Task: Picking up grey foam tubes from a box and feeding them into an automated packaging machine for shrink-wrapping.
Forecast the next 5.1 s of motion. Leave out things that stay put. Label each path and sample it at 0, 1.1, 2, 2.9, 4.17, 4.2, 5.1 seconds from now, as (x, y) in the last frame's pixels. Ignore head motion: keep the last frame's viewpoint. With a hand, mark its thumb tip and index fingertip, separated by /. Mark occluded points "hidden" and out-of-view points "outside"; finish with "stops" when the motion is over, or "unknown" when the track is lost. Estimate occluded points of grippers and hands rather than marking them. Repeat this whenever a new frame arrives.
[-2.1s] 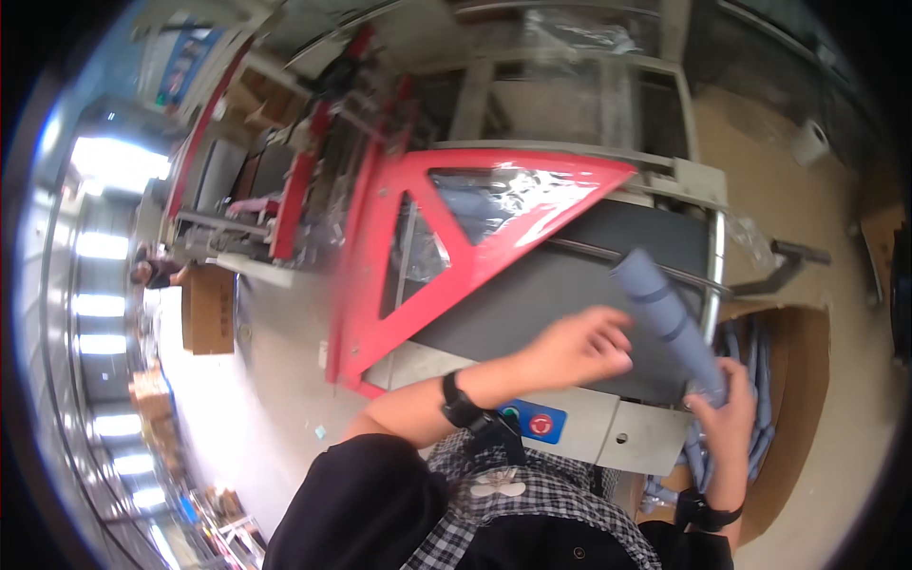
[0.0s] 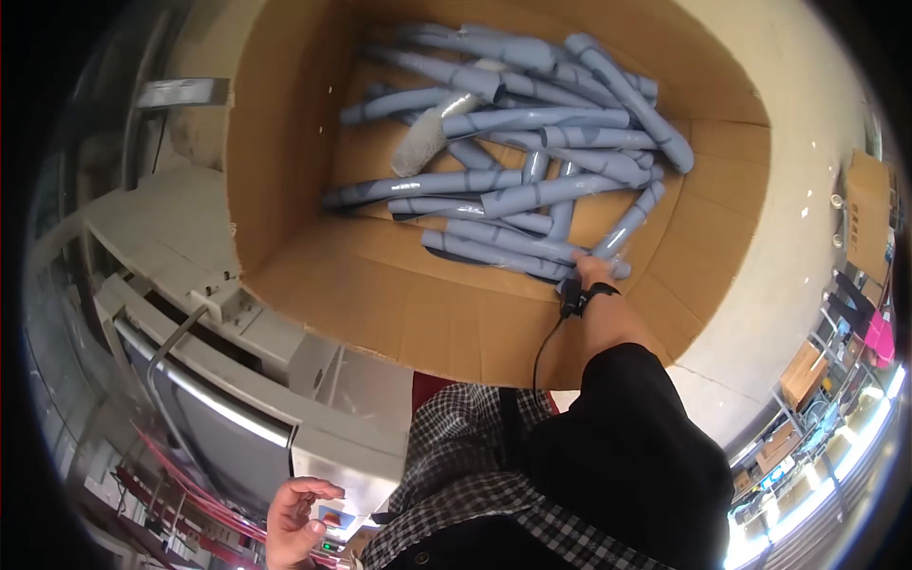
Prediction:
grey foam tube: (530, 247) (146, 444) (158, 439) (155, 460) (155, 460) (155, 460) hidden
grey foam tube: hidden hidden hidden hidden (639, 164) (636, 169) (184, 267)
left hand: (325, 530)/(322, 485) (248, 535)/(238, 534) (279, 516)/(279, 507) (281, 544)/(280, 539) (273, 484)/(264, 468) (280, 488)/(270, 468) (257, 534)/(272, 521)
right hand: (572, 252)/(582, 265) (209, 409)/(151, 382) (160, 379)/(128, 376) (157, 384)/(133, 370) (754, 208)/(771, 182) (794, 238)/(804, 200) (159, 109)/(173, 109)

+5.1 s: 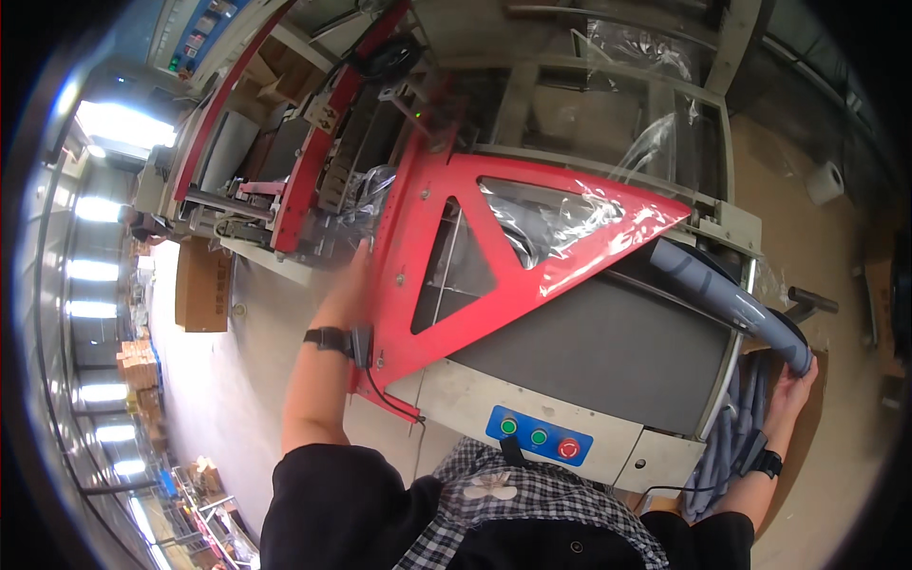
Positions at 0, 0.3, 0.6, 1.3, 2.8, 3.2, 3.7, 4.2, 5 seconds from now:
grey foam tube: (731, 299) (731, 292) (719, 279) (621, 255) (621, 255) hidden hidden hidden hidden
grey foam tube: hidden hidden hidden hidden (731, 455) (705, 383) (720, 310) (706, 289) (595, 231)
left hand: (373, 251)/(377, 266) (377, 254)/(388, 251) (376, 250)/(389, 257) (325, 265)/(326, 262) (679, 460)/(701, 433) (520, 293)/(504, 252) (372, 262)/(381, 262) (360, 253)/(378, 265) (354, 316)/(351, 317)
right hand: (814, 359)/(807, 348) (806, 345)/(800, 336) (791, 321)/(782, 315) (739, 418)/(743, 420) (757, 469)/(783, 459) (740, 428)/(759, 405) (753, 379)/(778, 350) (734, 333)/(754, 303) (716, 455)/(729, 456)

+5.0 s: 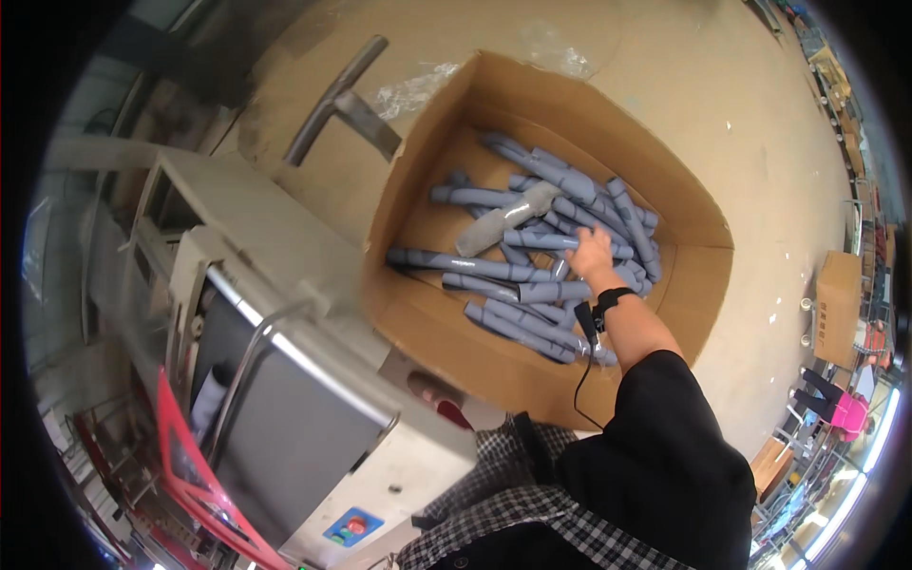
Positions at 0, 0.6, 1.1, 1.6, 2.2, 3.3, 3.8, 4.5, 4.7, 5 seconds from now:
grey foam tube: (559, 242) (552, 216) (511, 416) (273, 403) (245, 362) (264, 321) (201, 416) stops
grey foam tube: hidden hidden hidden hidden hidden hidden (633, 217) (659, 274) (606, 314) (289, 491)
left hand: (264, 563)/(269, 560) (248, 495)/(236, 488) (517, 518)/(512, 452) (222, 520)/(213, 519) (250, 533)/(255, 528) (228, 546)/(225, 538) (376, 521)/(370, 484) (444, 520)/(459, 470) (498, 503)/(516, 418) (335, 511)/(346, 426)
right hand: (567, 254)/(583, 230) (568, 251)/(580, 223) outside/(361, 368) (356, 443)/(311, 403) (326, 338)/(266, 307) (248, 339)/(230, 313) (609, 237)/(634, 219) (656, 287)/(669, 275) (662, 391)/(695, 374) (541, 538)/(504, 503)

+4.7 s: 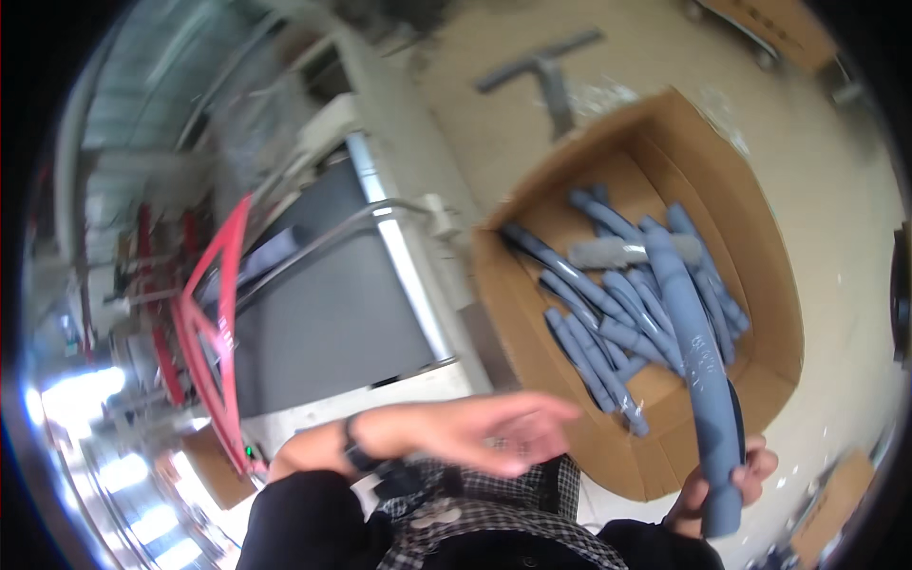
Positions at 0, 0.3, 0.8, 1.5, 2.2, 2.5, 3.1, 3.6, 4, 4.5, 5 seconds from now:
grey foam tube: (700, 359) (343, 343) (268, 277) (288, 233) (285, 231) (293, 237) (293, 237) (293, 237) (293, 237) hidden hidden
grey foam tube: hidden hidden hidden hidden hidden hidden (668, 318) (653, 323) (451, 347) (405, 145) (377, 172)
grey foam tube: hidden hidden hidden hidden hidden hidden (640, 319) (619, 323) (414, 332) (231, 411) (224, 422)
left hand: (521, 477)/(575, 411) (377, 388)/(440, 319) (246, 347)/(233, 318) (230, 372)/(241, 367) (231, 399)/(239, 396) (221, 381)/(226, 373) (400, 446)/(432, 421) (418, 470)/(477, 420) (457, 416)/(501, 342) (208, 408)/(220, 396) (206, 424)/(214, 407)
right hand: (700, 461)/(736, 458) (530, 535)/(539, 474) (421, 329)/(402, 267) (411, 218)/(384, 171) (393, 196)/(391, 161) (619, 305)/(629, 307) (646, 337)/(668, 315) (629, 364)/(664, 333) (486, 427)/(563, 329) (488, 86)/(488, 98) (400, 136)/(413, 142)

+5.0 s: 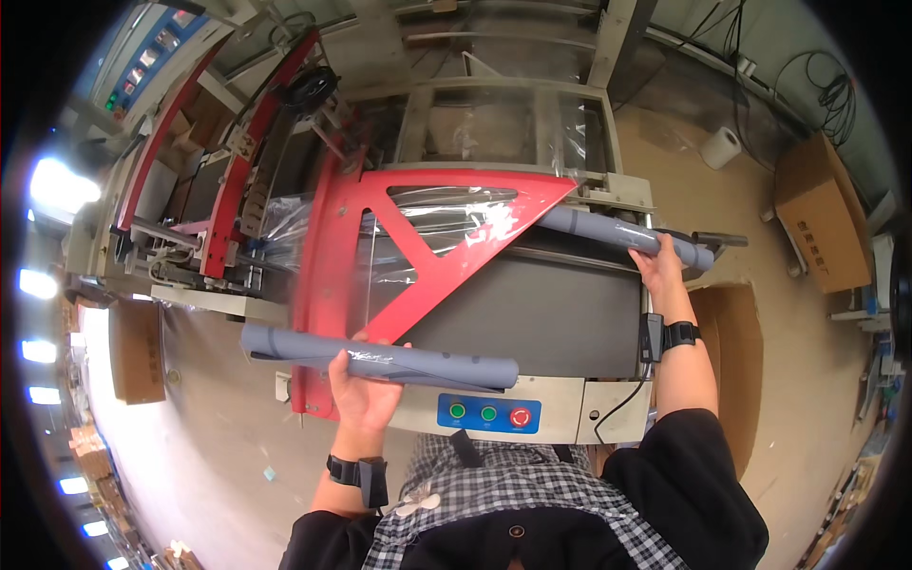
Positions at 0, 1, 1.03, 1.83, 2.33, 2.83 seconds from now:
grey foam tube: (623, 235) (531, 236) (531, 236) (531, 236) (531, 236) hidden
grey foam tube: (378, 361) (505, 295) (518, 296) (551, 285) (498, 394) (596, 304)
left hand: (340, 352)/(362, 334) (398, 306)/(395, 291) (374, 295)/(363, 280) (407, 337)/(387, 299) (466, 394)/(506, 425) (302, 261)/(314, 288)
right hand: (659, 232)/(650, 235) (531, 374)/(532, 331) (544, 370)/(545, 331) (554, 365)/(562, 326) (576, 359)/(556, 331) (637, 353)/(647, 322)

